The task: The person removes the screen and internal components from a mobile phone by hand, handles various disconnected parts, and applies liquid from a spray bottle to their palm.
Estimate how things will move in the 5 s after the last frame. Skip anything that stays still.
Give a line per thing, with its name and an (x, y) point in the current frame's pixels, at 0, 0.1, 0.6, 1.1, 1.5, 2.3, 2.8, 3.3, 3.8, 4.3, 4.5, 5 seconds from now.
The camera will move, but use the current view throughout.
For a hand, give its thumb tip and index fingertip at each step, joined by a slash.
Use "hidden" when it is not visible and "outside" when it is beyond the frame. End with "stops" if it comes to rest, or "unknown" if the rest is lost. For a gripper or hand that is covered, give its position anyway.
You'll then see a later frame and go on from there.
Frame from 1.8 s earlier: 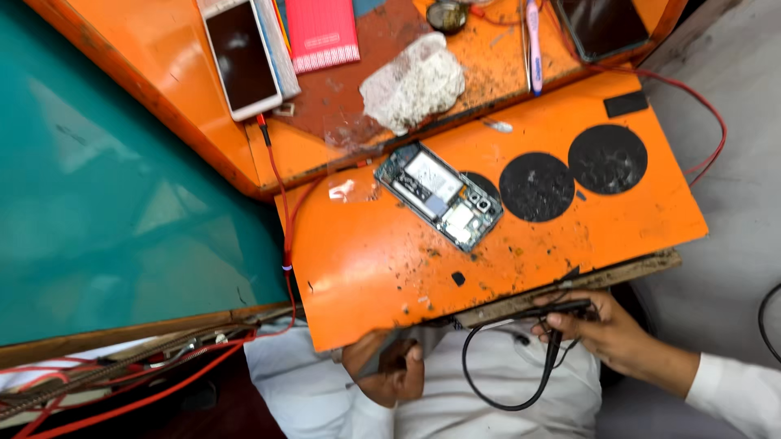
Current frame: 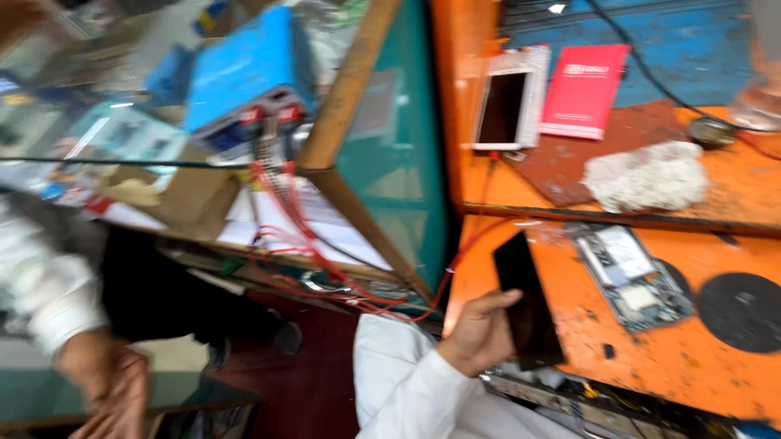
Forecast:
black phone screen panel: (528, 301) (528, 305) (540, 314) (575, 241) (519, 261) (449, 363) (489, 396) (538, 361) (558, 342) (579, 320) (502, 367) (607, 260)
opened phone body with exposed battery: (632, 277) (632, 277) (632, 277) (632, 277) (632, 277) (632, 277) (632, 277) (632, 277) (632, 277) (645, 305) (686, 297) (723, 234)
clear plastic protective film: hidden hidden (539, 264) hidden hidden (463, 340) outside (629, 380) outside outside stops
worn wooden tool drawer: (610, 417) (610, 417) (716, 431) (676, 438) (688, 438) (734, 418) hidden hidden hidden hidden hidden hidden
left hand: (518, 294)/(543, 288) (515, 294)/(530, 283) (525, 306)/(549, 301) (556, 238)/(572, 236) (503, 268)/(494, 273) (453, 369)/(450, 346) (491, 396)/(500, 368) (527, 361)/(535, 365) (552, 333)/(555, 353) (575, 295)/(568, 295) (498, 344)/(496, 313) (628, 241)/(616, 229)

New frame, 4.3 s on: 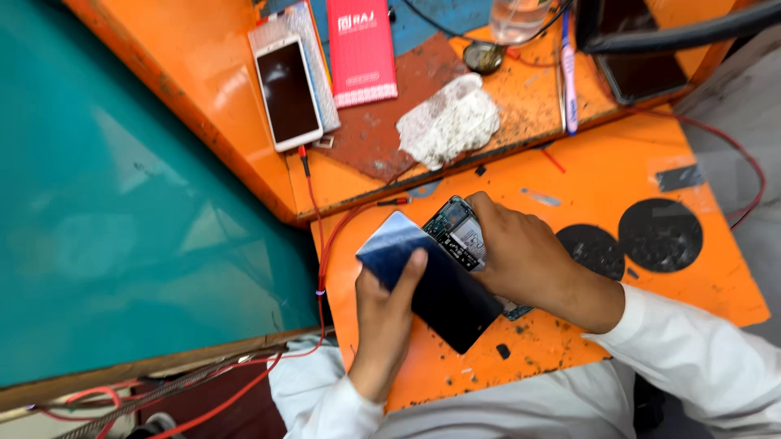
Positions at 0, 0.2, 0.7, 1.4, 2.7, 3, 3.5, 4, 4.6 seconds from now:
black phone screen panel: (430, 282) (382, 359) (428, 214) (434, 203) (443, 208) (445, 210) (445, 210) (447, 214) (432, 214)
opened phone body with exposed battery: (473, 250) (501, 229) (512, 156) (509, 130) (520, 122) (521, 117) (516, 118) (513, 123) (491, 121)
left hand: (416, 259)/(413, 256) (369, 340)/(359, 301) (437, 187)/(426, 173) (448, 174)/(449, 161) (461, 185)/(457, 178) (464, 188)/(461, 185) (466, 191)/(460, 190) (470, 197)/(466, 196) (440, 189)/(445, 181)
right hand: (465, 266)/(472, 209) (469, 243)/(473, 184) (498, 135)/(493, 113) (484, 176)/(483, 152) (480, 181)/(489, 166) (481, 182)/(491, 168) (481, 186)/(499, 176) (485, 192)/(507, 185) (494, 184)/(477, 156)

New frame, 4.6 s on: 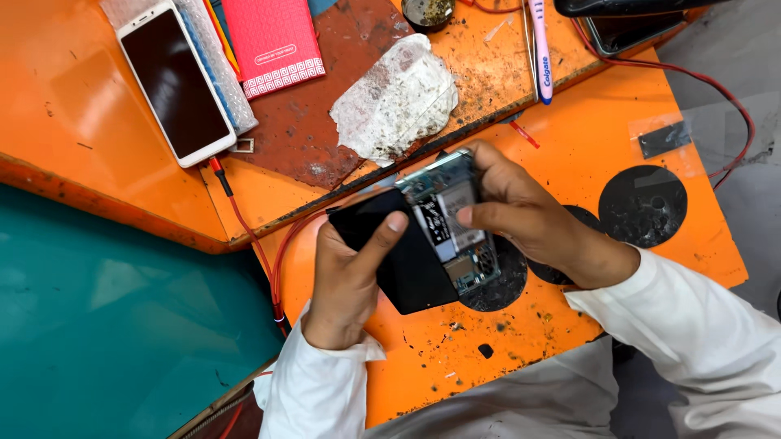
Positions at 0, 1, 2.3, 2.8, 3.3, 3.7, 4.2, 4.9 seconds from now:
black phone screen panel: (393, 250) (358, 246) (353, 237) stops
opened phone body with exposed battery: (451, 222) (411, 199) (394, 187) (390, 183) (395, 179) stops
left hand: (399, 221)/(404, 203) (342, 212)/(342, 195) (319, 207)/(313, 189) (317, 208)/(315, 198) (319, 202)/(312, 185) (321, 204)/(315, 184) stops
right hand: (463, 211)/(440, 169) (453, 237)/(422, 196) (452, 221)/(447, 173) (451, 215)/(451, 177) (456, 211)/(451, 173) stops

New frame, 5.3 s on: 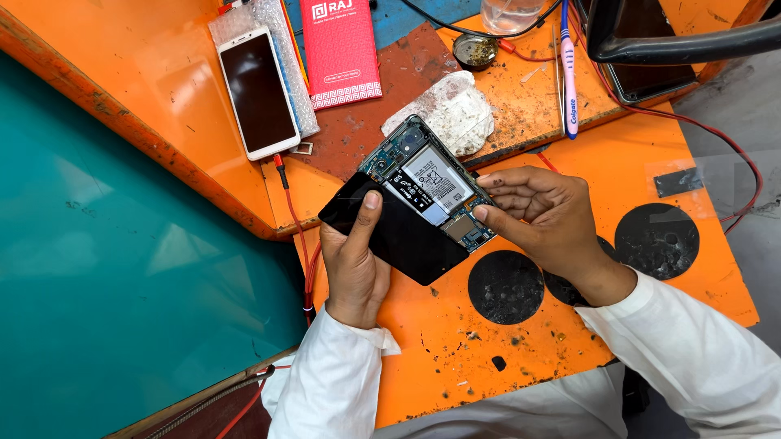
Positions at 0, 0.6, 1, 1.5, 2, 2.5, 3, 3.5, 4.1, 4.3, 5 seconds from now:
black phone screen panel: (394, 229) (393, 228) (393, 230) (393, 230) (401, 226) (427, 233) (427, 238) (430, 270) (428, 260) (429, 264) (428, 284)
opened phone body with exposed battery: (430, 183) (431, 183) (430, 183) (429, 184) (438, 179) (469, 186) (472, 191) (524, 241) (505, 232) (506, 232) (512, 234)
left hand: (371, 198)/(371, 186) (373, 199)/(372, 188) (373, 200)/(372, 188) (371, 200)/(371, 190) (327, 207)/(363, 187) (389, 224)/(403, 186) (406, 226)/(404, 206) (488, 334)/(497, 347) (483, 324)/(491, 338) (484, 325)/(494, 344) (491, 323)/(498, 336)
right hand: (482, 213)/(482, 182) (483, 211)/(482, 182) (484, 211)/(481, 182) (482, 212)/(479, 182) (483, 206)/(484, 169) (481, 207)/(478, 166) (485, 214)/(487, 178) (535, 248)/(547, 234) (528, 239)/(540, 231) (529, 240)/(540, 232) (534, 243)/(552, 238)

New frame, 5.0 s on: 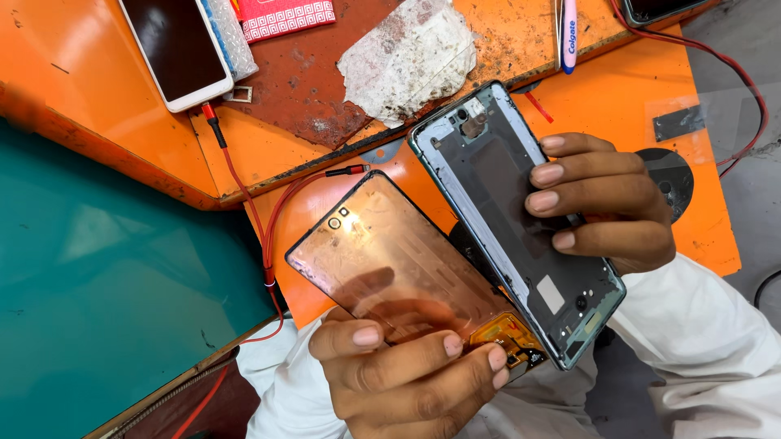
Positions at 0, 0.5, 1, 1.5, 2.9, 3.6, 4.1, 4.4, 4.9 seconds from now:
black phone screen panel: (409, 278) (408, 286) (411, 284) (417, 285) (360, 246) (395, 227) (405, 225) (432, 251) (459, 279)
opened phone body with exposed battery: (516, 224) (515, 229) (518, 227) (524, 233) (466, 202) (451, 176) (452, 175) (463, 191) (459, 219)
left hand: (484, 326)/(493, 341) (524, 220)/(510, 216) (484, 293)/(505, 299) (480, 330)/(509, 370) (403, 262)/(364, 256) (370, 198)/(368, 188) (376, 195)/(375, 182) (389, 233)/(378, 213) (365, 309)/(382, 256)
right hand: (545, 239)/(568, 232) (544, 239)/(569, 238) (545, 239)/(575, 237) (545, 251)/(577, 243) (486, 243)/(494, 199) (461, 198)/(450, 164) (461, 189)/(452, 156) (475, 172)/(458, 156) (459, 208)/(456, 184)

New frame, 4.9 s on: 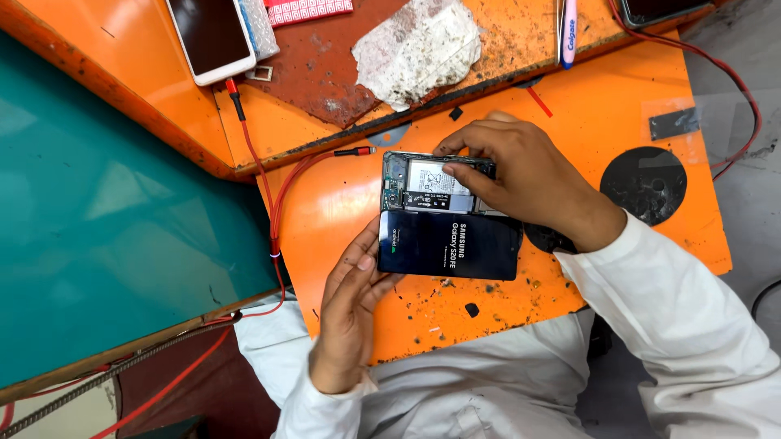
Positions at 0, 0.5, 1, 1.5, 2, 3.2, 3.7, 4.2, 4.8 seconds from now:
clear spray bottle: hidden hidden hidden outside hidden (485, 225) (545, 264) (514, 202) (482, 248)
left hand: (359, 256)/(379, 220) (228, 299)/(329, 221) (250, 274)/(355, 200) (268, 255)/(349, 189) (265, 165)/(343, 71) (452, 260)/(428, 127) (465, 284)/(490, 166) (355, 173)/(393, 108) (329, 169)/(368, 204)
right hand: (448, 172)/(446, 151) (617, 86)/(465, 73) (707, 84)/(503, 35) (462, 135)/(511, 32) unknown

